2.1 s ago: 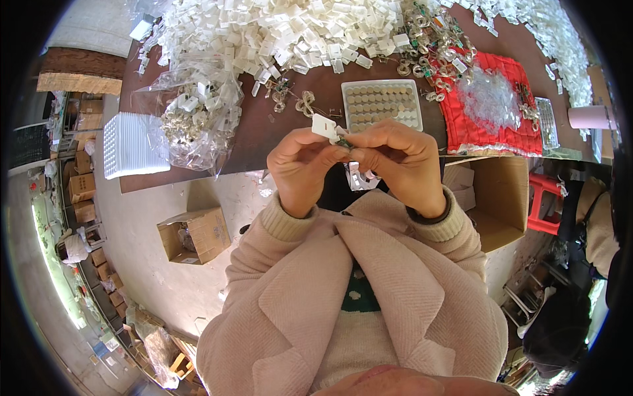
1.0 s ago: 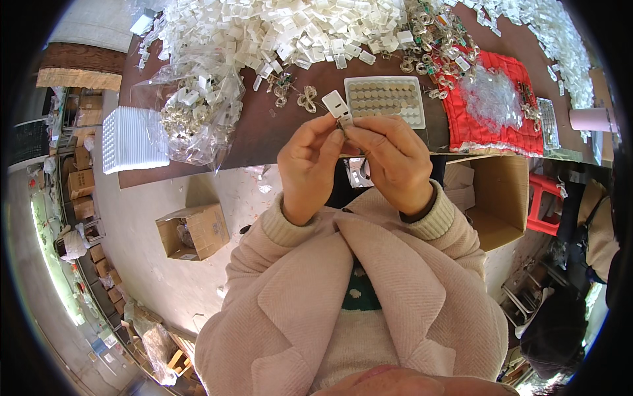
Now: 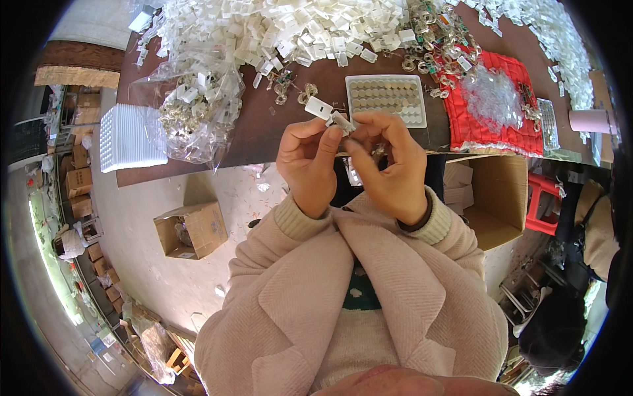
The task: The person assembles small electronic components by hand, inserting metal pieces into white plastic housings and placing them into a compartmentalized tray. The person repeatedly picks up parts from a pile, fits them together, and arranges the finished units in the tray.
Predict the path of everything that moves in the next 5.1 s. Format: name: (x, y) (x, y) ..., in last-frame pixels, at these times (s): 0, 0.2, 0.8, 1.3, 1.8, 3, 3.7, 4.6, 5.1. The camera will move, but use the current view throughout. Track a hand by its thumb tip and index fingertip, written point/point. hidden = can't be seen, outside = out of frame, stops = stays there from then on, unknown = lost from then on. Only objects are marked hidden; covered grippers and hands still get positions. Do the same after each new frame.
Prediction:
white hinged plastic battery housing: (328, 115) (332, 118) (310, 116) (339, 126) (352, 123) (354, 127) (348, 135) (348, 145) (365, 149)
coiled LED wire with small circuit board: (379, 152) (387, 146) (345, 148) (360, 166) (364, 165) (372, 169) (355, 183) (370, 177) (377, 175)
small silver button battery: hidden hidden hidden (391, 106) (357, 136) hidden hidden hidden hidden
left hand: (333, 135)/(320, 124) (338, 138)/(324, 127) (307, 132)/(304, 120) (327, 139)/(330, 129) (343, 140)/(343, 128) (344, 140)/(345, 131) (336, 147)/(339, 141) (333, 143)/(345, 140) (352, 144)/(357, 143)
right hand: (352, 144)/(357, 119) (360, 138)/(367, 117) (385, 134)/(387, 120) (399, 114)/(398, 107) (373, 141)/(369, 130) (378, 136)/(374, 128) (362, 151)/(358, 133) (357, 154)/(352, 144) (455, 136)/(459, 125)

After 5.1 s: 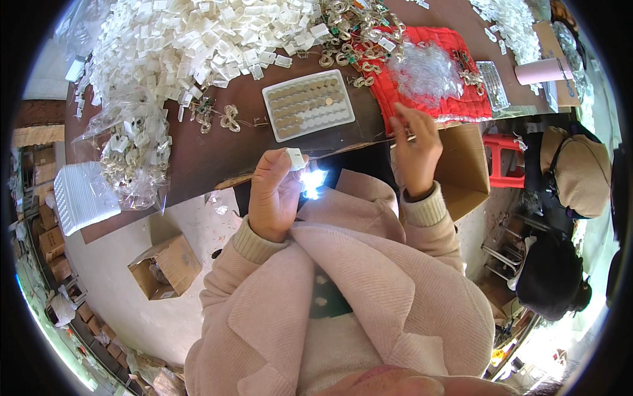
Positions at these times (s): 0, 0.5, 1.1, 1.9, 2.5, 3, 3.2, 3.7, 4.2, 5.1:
white hinged plastic battery housing: (295, 158) (309, 161) (296, 163) hidden hidden hidden hidden hidden hidden hidden
coiled LED wire with small circuit board: (313, 181) (317, 183) (299, 187) hidden hidden hidden hidden hidden hidden hidden
coiled LED wire with small circuit board: (230, 118) (230, 118) (230, 118) (231, 115) (260, 190) (332, 122) (346, 117) (308, 137) (275, 205) (273, 199)
white hinged plastic battery housing: hidden hidden hidden hidden hidden hidden hidden (287, 121) (286, 144) (273, 151)
left hand: (280, 157)/(286, 154) (294, 163)/(297, 149) (288, 166)/(286, 154) (264, 127)/(252, 113) (254, 162)/(271, 133) (261, 82)/(261, 74) (261, 81)/(254, 78) (285, 149)/(282, 140) (283, 168)/(281, 146) (281, 174)/(266, 157)
right hand: (390, 121)/(392, 109) (346, 145)/(343, 142) (311, 156)/(307, 149) (319, 149)/(315, 134) (284, 154)/(268, 142) (340, 128)/(338, 119) (353, 125)/(351, 116) (320, 138)/(316, 129) (305, 149)/(301, 140) (296, 167)/(289, 156)

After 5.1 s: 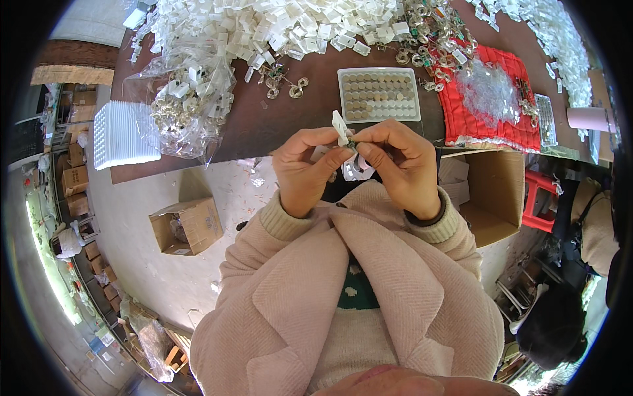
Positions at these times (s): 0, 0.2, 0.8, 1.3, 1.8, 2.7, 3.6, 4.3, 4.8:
white hinged plastic battery housing: (341, 130) (337, 128) (333, 123) (330, 116) (324, 117) (343, 117) (327, 116) (340, 122) (337, 122)
small silver button battery: hidden hidden hidden hidden (362, 106) (350, 127) hidden hidden hidden
left hand: (344, 154)/(333, 134) (340, 151)/(329, 131) (332, 144)/(323, 131) (326, 134)/(324, 124) (316, 130)/(318, 122) (333, 131)/(335, 122) (319, 128)/(319, 120) (328, 135)/(331, 127) (327, 136)/(329, 129)
right hand: (361, 150)/(357, 138) (358, 155)/(352, 137) (355, 146)/(362, 136) (348, 159)/(348, 138) (373, 112)/(368, 104) (362, 130)/(360, 119) (368, 120)/(359, 105) (351, 130)/(349, 124) (348, 147)/(343, 129)

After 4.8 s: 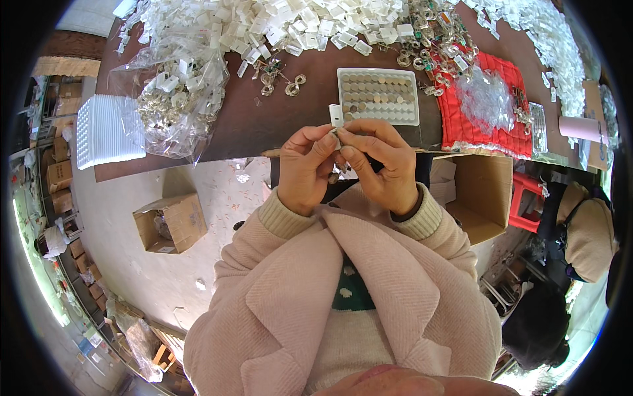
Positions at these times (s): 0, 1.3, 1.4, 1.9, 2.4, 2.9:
coiled LED wire with small circuit board: (334, 176) (349, 180) (353, 179) (353, 178) (314, 183) (127, 291)
white hinged plastic battery housing: (336, 124) (337, 137) (341, 139) (343, 138) (294, 127) hidden
left hand: (325, 138)/(327, 130) (324, 132)/(334, 129) (326, 132)/(336, 134) (330, 132)/(341, 132) (264, 129)/(295, 120) (52, 293)/(49, 282)
right hand: (346, 150)/(343, 132) (351, 147)/(348, 137) (351, 147)/(351, 137) (357, 154)/(355, 140) (469, 123)/(472, 115) (475, 116)/(477, 111)

